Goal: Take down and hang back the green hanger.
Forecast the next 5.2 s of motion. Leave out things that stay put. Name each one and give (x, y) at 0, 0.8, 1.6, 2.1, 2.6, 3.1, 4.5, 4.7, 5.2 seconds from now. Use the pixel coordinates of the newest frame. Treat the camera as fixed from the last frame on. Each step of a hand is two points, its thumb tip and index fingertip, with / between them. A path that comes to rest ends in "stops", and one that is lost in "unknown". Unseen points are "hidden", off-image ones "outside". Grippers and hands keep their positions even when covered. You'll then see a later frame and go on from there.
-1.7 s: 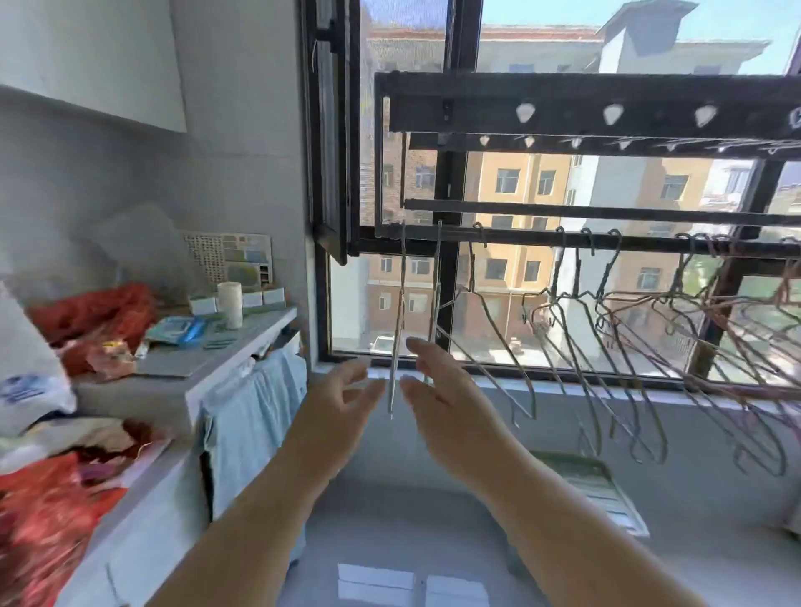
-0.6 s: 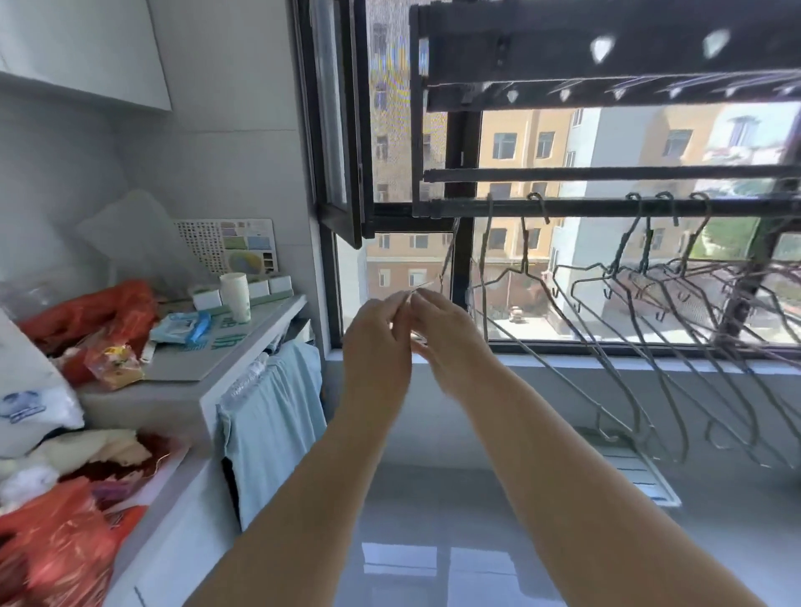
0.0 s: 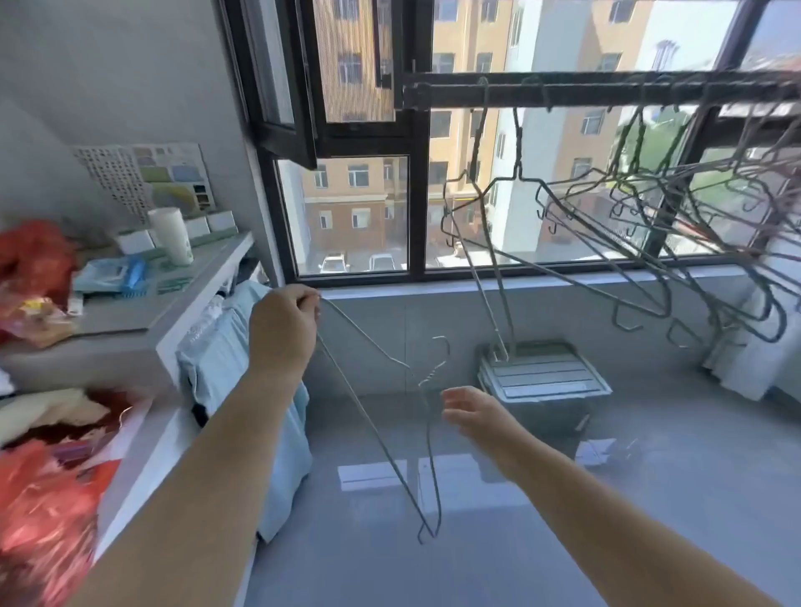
green wire hanger: (388, 413) (389, 417) (431, 226) (426, 232) (436, 246) stops
green wire hanger: (476, 250) (476, 250) (476, 250) (476, 250) (502, 219) (533, 214) (494, 237) stops
green wire hanger: (557, 238) (557, 238) (557, 238) (557, 238) (557, 238) (557, 238) (572, 193) (559, 250) (577, 370)
left hand: (310, 292)/(320, 303) (218, 365)/(228, 366) (478, 379)/(448, 301) (443, 339)/(445, 312) (516, 267)/(492, 244) (519, 255)/(506, 237) (571, 184)/(562, 172) (553, 233)/(543, 224) (510, 371)/(482, 334)
right hand: (442, 414)/(437, 396) (477, 446)/(469, 467) (437, 270)/(418, 247) (434, 252)/(430, 248) (491, 304)/(471, 298) (530, 307)/(498, 290) (582, 186)/(559, 207) (558, 249)/(576, 260) (649, 379)/(637, 372)

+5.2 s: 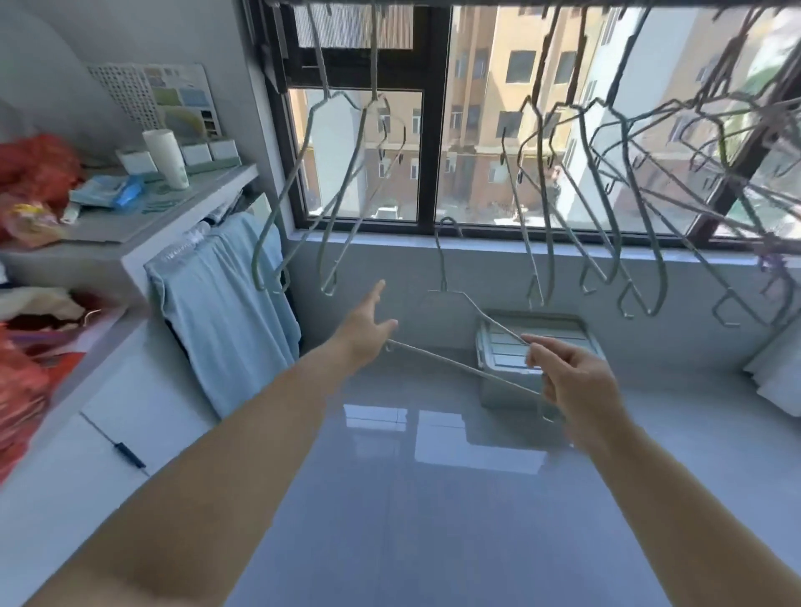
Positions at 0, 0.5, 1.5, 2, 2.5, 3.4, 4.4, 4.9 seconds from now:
green wire hanger: (469, 332) (423, 364) (417, 345) (456, 145) (436, 162) (433, 183) stops
green wire hanger: (528, 200) (528, 200) (528, 200) (528, 200) (528, 200) (515, 178) (476, 178) (458, 188)
green wire hanger: (576, 194) (576, 194) (576, 194) (576, 194) (576, 194) (576, 194) (576, 194) (561, 170)
left hand: (396, 322)/(382, 280) (345, 360)/(356, 360) (421, 364)/(431, 344) (452, 179)/(460, 139) (439, 175)/(448, 151) (550, 220)/(531, 200) (511, 226)/(482, 188) (607, 202)/(588, 184)
right hand: (532, 350)/(519, 341) (556, 363)/(547, 362) (390, 470)/(381, 429) (422, 309)/(416, 257) (428, 257)/(421, 225) (517, 284)/(523, 231) (531, 259)/(534, 195) (590, 251)/(566, 233)

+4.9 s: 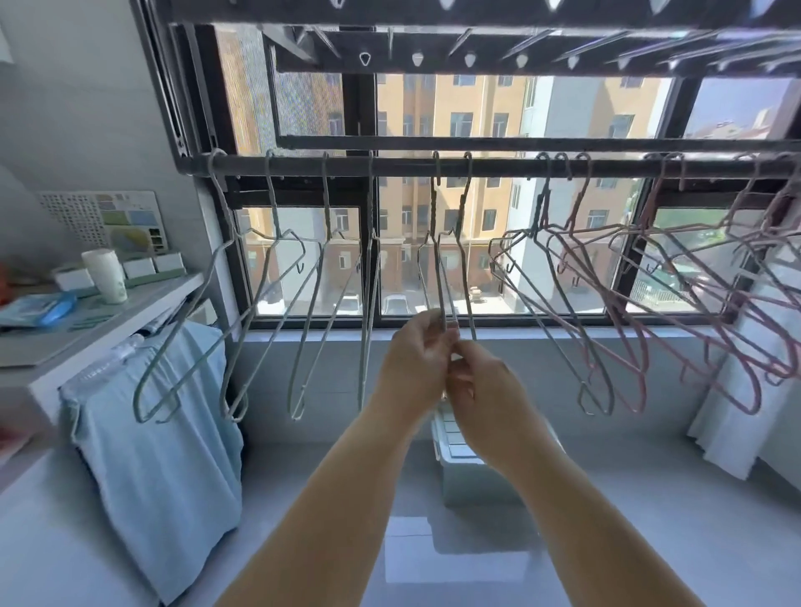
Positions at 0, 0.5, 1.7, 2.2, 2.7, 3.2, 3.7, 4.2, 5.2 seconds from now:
green wire hanger: (437, 294) (433, 270) (434, 516) (375, 514) (426, 477) (431, 374) (425, 272) (417, 292) (415, 316)
left hand: (457, 328)/(448, 310) (427, 277)/(442, 275) (359, 500)/(372, 510) (394, 509)/(411, 506) (417, 469)/(433, 460) (439, 408)/(443, 375) (437, 292)/(447, 274) (437, 300)/(417, 251) (571, 306)/(537, 262)
right hand: (451, 369)/(434, 352) (431, 306)/(407, 299) (613, 510)/(596, 498) outside/(436, 570) outside/(405, 583) (439, 500)/(427, 453) (429, 345)/(415, 316) (488, 364)/(484, 322) (562, 375)/(585, 318)

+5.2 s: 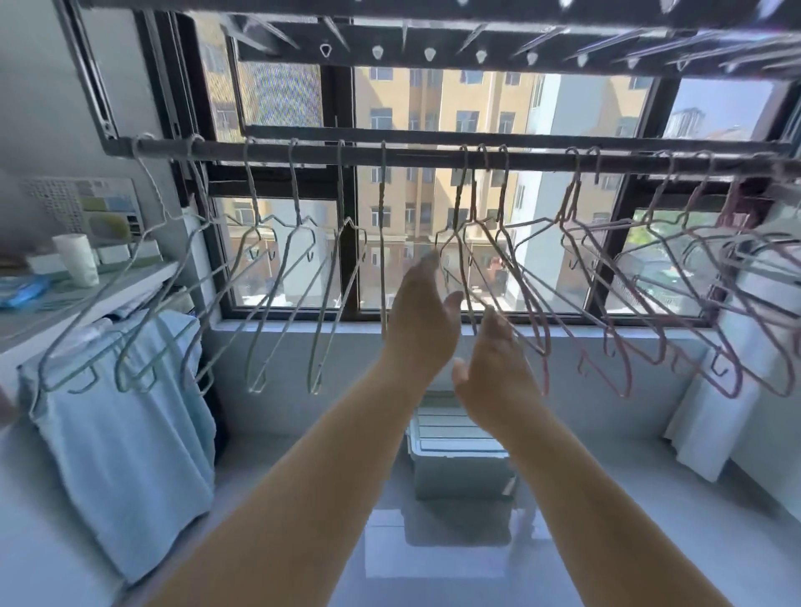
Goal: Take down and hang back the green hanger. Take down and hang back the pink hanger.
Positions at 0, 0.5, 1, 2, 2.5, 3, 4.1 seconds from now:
green wire hanger: (461, 269) (410, 264) (415, 261) (433, 297) stops
pink wire hanger: (494, 282) (494, 282) (494, 282) (471, 380) (471, 482) (444, 466) (490, 251)
left hand: (458, 290)/(434, 247) (436, 302)/(434, 298) (446, 304)/(424, 241) (472, 365)/(448, 360) (429, 452)/(438, 462) (449, 446)/(468, 431) (510, 257)/(513, 239)
right hand: (456, 358)/(486, 305) (419, 360)/(419, 332) (538, 318)/(551, 283) (516, 387)/(500, 398) (625, 470)/(611, 473) (485, 579)/(475, 519) (510, 346)/(495, 309)

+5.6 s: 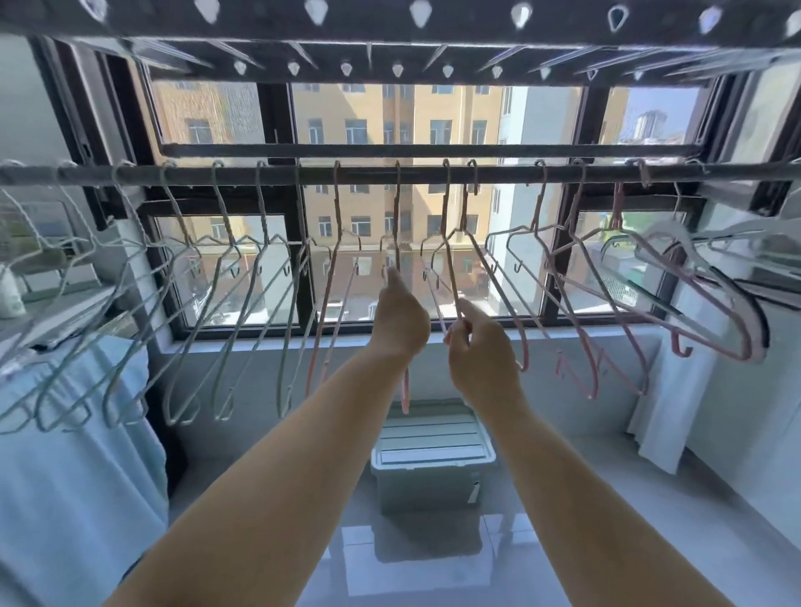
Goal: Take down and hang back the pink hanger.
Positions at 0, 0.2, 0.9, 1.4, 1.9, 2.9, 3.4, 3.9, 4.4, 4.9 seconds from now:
pink wire hanger: (398, 288) (389, 288) (375, 295) (405, 315) stops
pink wire hanger: (446, 282) (433, 282) (433, 289) (449, 309) stops
pink wire hanger: (482, 288) (482, 288) (482, 288) (485, 279) (506, 280) (501, 507) (472, 485) (564, 354) (553, 258) (518, 280)
left hand: (403, 309)/(392, 267) (394, 308)/(384, 267) (386, 304)/(374, 279) (547, 316)/(529, 291) (522, 335)/(501, 328) (426, 472)/(434, 490) (470, 476)/(490, 474) (570, 381)/(556, 342) (532, 270)/(533, 263) (504, 300)/(495, 279)
right hand: (460, 316)/(456, 296) (445, 314)/(442, 294) (432, 348)/(441, 313) (521, 340)/(509, 355) (530, 276)/(502, 286) (669, 533)/(683, 528) outside/(464, 578) (570, 486)/(570, 420) (538, 325)/(513, 321) (538, 366)/(524, 328)

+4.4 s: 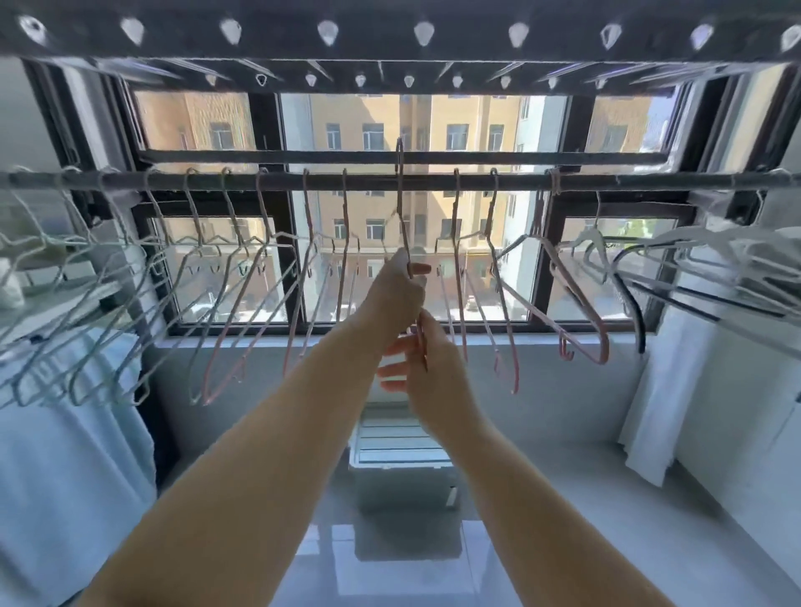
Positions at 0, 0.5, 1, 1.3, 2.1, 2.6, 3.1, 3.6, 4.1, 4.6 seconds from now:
pink wire hanger: (405, 263) (397, 282) (408, 306) stops
pink wire hanger: (456, 288) (456, 288) (464, 292) (437, 284) (436, 301) stops
pink wire hanger: (494, 300) (494, 300) (494, 300) (494, 300) (496, 280) (490, 285) (475, 285) (459, 286) (469, 304) (469, 304)
thick pink plastic hanger: (551, 288) (551, 288) (551, 288) (551, 288) (551, 288) (551, 288) (551, 288) (551, 288) (553, 275) (527, 248)
left hand: (422, 274)/(429, 268) (406, 302)/(406, 282) (469, 319)/(467, 311) (453, 312)/(455, 299) (520, 316)/(511, 309) (505, 317)/(498, 299) (490, 322)/(487, 305) (479, 316)/(460, 286) (602, 303)/(607, 316) (563, 268)/(557, 257)
right hand: (412, 325)/(383, 320) (410, 363)/(411, 328) (456, 381)/(454, 343) (444, 372)/(449, 324) (511, 357)/(508, 336) (502, 360)/(493, 327) (486, 360)/(473, 336) (500, 353)/(494, 329) (615, 323)/(616, 317) (589, 249)/(579, 256)

